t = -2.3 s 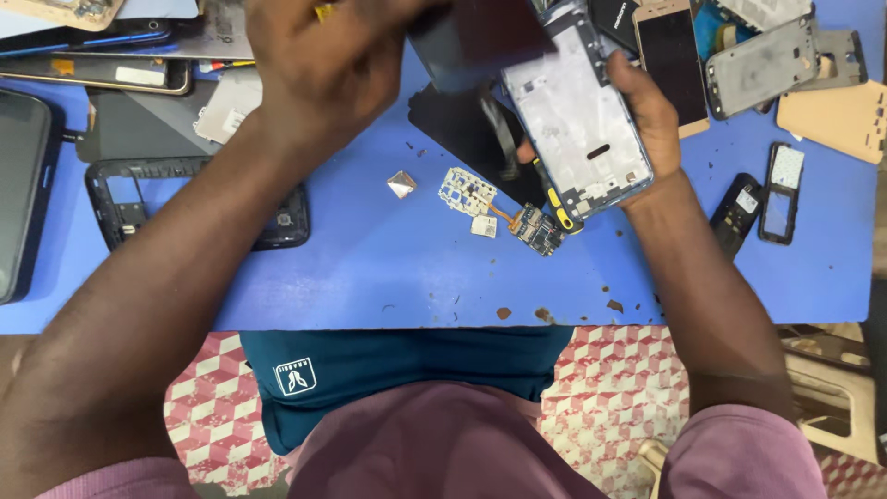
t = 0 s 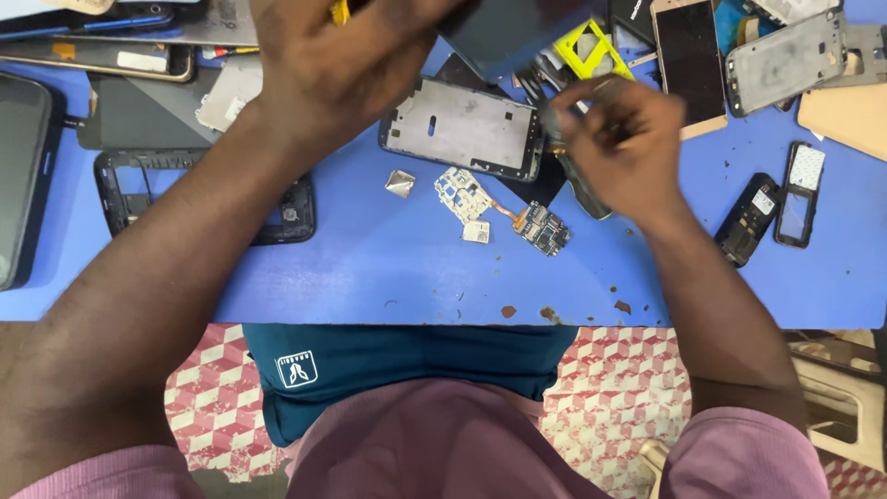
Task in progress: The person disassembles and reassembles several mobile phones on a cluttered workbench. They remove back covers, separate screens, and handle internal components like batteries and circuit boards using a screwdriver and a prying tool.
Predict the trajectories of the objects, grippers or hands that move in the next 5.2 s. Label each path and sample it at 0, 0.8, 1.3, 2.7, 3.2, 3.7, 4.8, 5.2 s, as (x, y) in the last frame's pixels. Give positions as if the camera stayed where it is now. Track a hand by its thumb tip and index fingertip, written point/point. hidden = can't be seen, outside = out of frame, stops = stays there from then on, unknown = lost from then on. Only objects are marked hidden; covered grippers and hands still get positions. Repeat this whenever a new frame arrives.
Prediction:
blue-edged phone midframe with silver plate: (462, 128) (462, 128) (462, 128) (481, 48) (462, 27) (489, 31) (504, 55) (508, 51)
black phone screen panel: (513, 28) (554, 71) (629, 75) (696, 78) (627, 144) (643, 77) (588, 68) (589, 54)
slim metal precision screwdriver: (589, 105) (652, 84) (684, 65) hidden hidden (671, 113) (663, 82) (667, 68)
left hand: (418, 13)/(450, 3) (464, 91)/(509, 81) (452, 52)/(455, 15) (483, 35)/outside (478, 5)/(472, 12) (492, 53)/outside (499, 77)/outside (498, 85)/(491, 14)
right hand: (558, 115)/(562, 106) (577, 132)/(593, 48) (653, 87)/(642, 70) (631, 97)/(674, 66) (592, 154)/(590, 135) (593, 124)/(618, 97) (595, 112)/outside (597, 94)/(631, 19)

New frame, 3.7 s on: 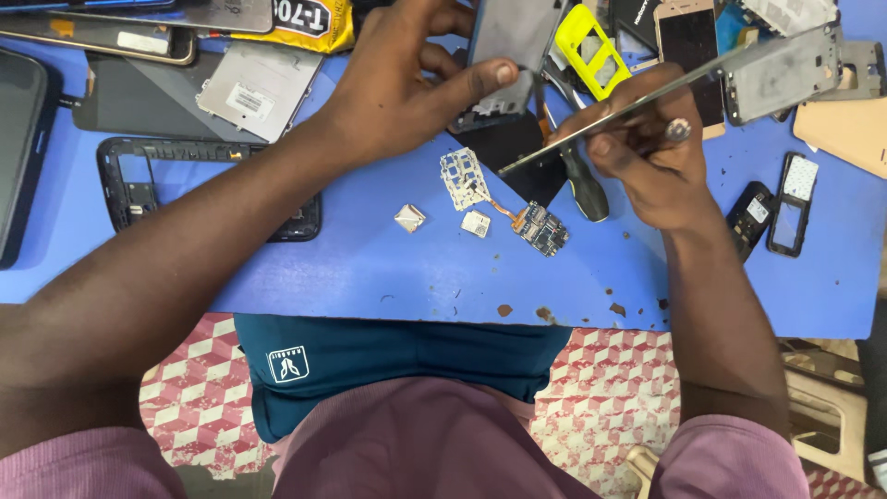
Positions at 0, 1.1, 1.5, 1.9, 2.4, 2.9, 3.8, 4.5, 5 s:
blue-edged phone midframe with silver plate: (510, 50) (520, 73) (525, 69) (513, 73) (498, 66) (476, 60) (506, 175) (535, 113) (490, 129)
black phone screen panel: (644, 100) (592, 88) (594, 75) (573, 72) (564, 68) (536, 77) (491, 80) (485, 115) (459, 134)
slim metal precision screwdriver: (671, 134) (663, 106) (667, 93) (651, 96) (654, 111) (670, 96) (583, 165) (585, 191) (575, 218)
black phone housing with cutouts: (209, 190) (209, 190) (209, 190) (209, 190) (215, 196) (226, 200) (246, 219) stops
left hand: (505, 71)/outside (509, 93)/(499, 16) (508, 101)/(505, 33) (511, 95)/(508, 38) (513, 108)/(502, 14) (512, 76)/outside (499, 71)/(516, 42) (444, 9)/(535, 47) (456, 18)/(467, 126)
right hand: (596, 142)/(621, 117) (598, 131)/(641, 17) (600, 114)/(634, 45) (585, 115)/(605, 91) (581, 118)/(595, 103) (597, 113)/(608, 74) (564, 138)/(571, 125) (539, 163)/(550, 150) (526, 172)/(545, 153)

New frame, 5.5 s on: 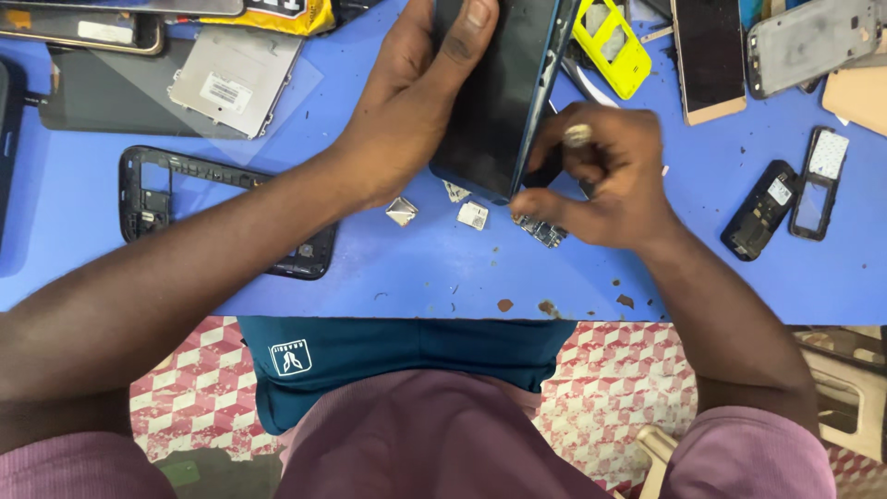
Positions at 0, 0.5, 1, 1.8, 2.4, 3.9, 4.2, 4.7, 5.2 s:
blue-edged phone midframe with silver plate: (543, 90) hidden hidden hidden (561, 68) hidden hidden hidden hidden
black phone screen panel: (502, 86) (502, 67) (507, 65) (539, 152) (529, 150) (536, 41) (537, 33) (542, 38) (544, 42)
slim metal precision screwdriver: (578, 139) (572, 138) (590, 132) (698, 96) (679, 95) (621, 101) (630, 103) (636, 103) (628, 112)
left hand: (476, 19)/outside outside/(462, 21) (462, 6)/(442, 61) (535, 131)/(519, 129) (526, 97)/(526, 48) (517, 94)/(514, 36) (516, 90)/(511, 32) (520, 102)/(513, 31) (525, 105)/(518, 38)
right hand: (521, 191)/(547, 162) (522, 159)/(544, 170) (539, 155)/(552, 161) (633, 100)/(620, 115) (625, 102)/(605, 105) (569, 137)/(559, 103) (568, 133)/(567, 117) (584, 131)/(576, 123) (583, 129)/(571, 125)

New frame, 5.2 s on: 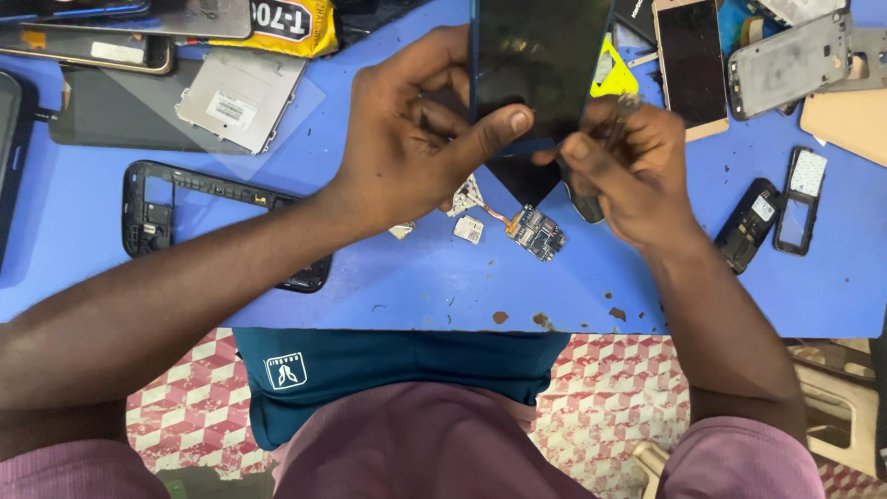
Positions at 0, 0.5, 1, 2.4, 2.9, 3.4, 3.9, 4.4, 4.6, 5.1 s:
blue-edged phone midframe with silver plate: hidden hidden hidden (554, 107) (502, 124) (451, 139) (469, 177) (481, 215) (497, 219) (533, 177)
black phone screen panel: (538, 58) (554, 57) (557, 61) (519, 182) (543, 124) hidden hidden hidden hidden hidden
slim metal precision screwdriver: (618, 125) (638, 119) (641, 130) (647, 120) (674, 130) (589, 206) (582, 237) (578, 214) (561, 226) (602, 218)
left hand: (520, 117)/(513, 54) (519, 139)/(521, 80) (521, 143)/(522, 79) (518, 114)/(525, 108) (516, 99)/(533, 81) (447, 75)/(511, 123) (474, 85)/(553, 156) (517, 133)/(535, 212) (518, 134)/(548, 217) (515, 210)/(546, 148)
right hand: (575, 141)/(564, 137) (587, 139)/(587, 145) (578, 154)/(592, 154) (595, 131)/(587, 124) (669, 121)/(631, 117) (509, 232)/(528, 160) (506, 218)/(518, 197) (510, 193)/(536, 175) (513, 188)/(539, 174) (533, 158)/(565, 150)

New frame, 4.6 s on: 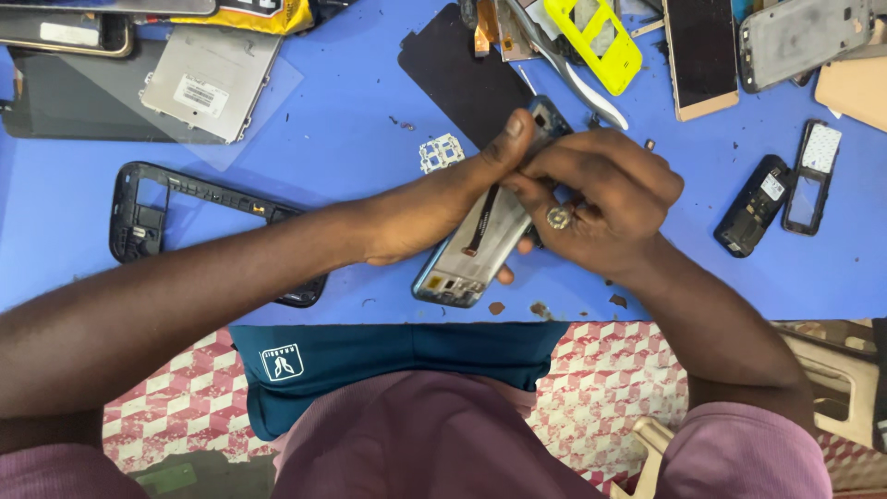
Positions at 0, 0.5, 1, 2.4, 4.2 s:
blue-edged phone midframe with silver plate: (491, 211) (530, 163) (523, 160) (543, 119) (433, 46)
slim metal precision screwdriver: (560, 216) (605, 208) (613, 193) (568, 186) (664, 22)
left hand: (512, 118)/(546, 206) (511, 199)/(545, 131) (523, 141)/(546, 133) (508, 123)/(518, 111) outside
right hand: (508, 175)/(537, 161) (530, 143)/(565, 133) (539, 134)/(558, 118) (504, 168)/(535, 163) (645, 8)/outside

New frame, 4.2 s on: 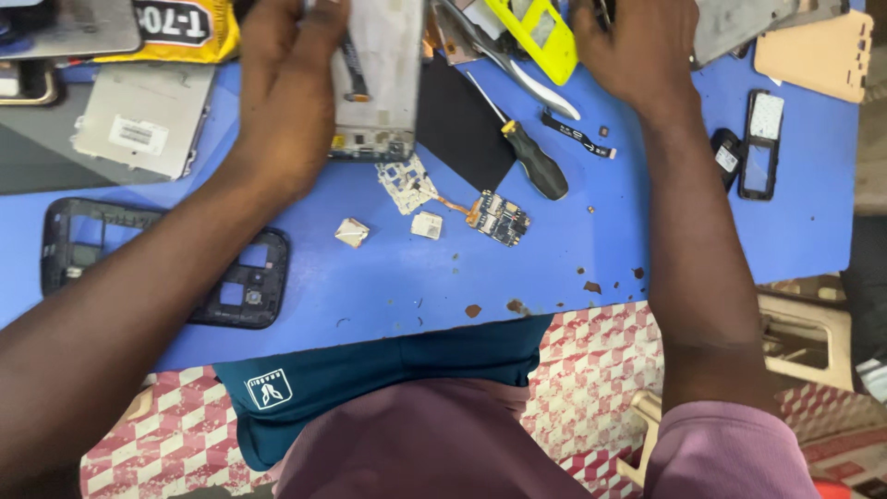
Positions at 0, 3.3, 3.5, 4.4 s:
blue-edged phone midframe with silver plate: (377, 62) (322, 90) (410, 137) hidden
black phone screen panel: hidden (378, 90) (437, 144) (486, 75)
left hand: (333, 4)/(356, 18) (389, 79)/(418, 152) (442, 115)/(454, 191) (434, 66)/(422, 53)

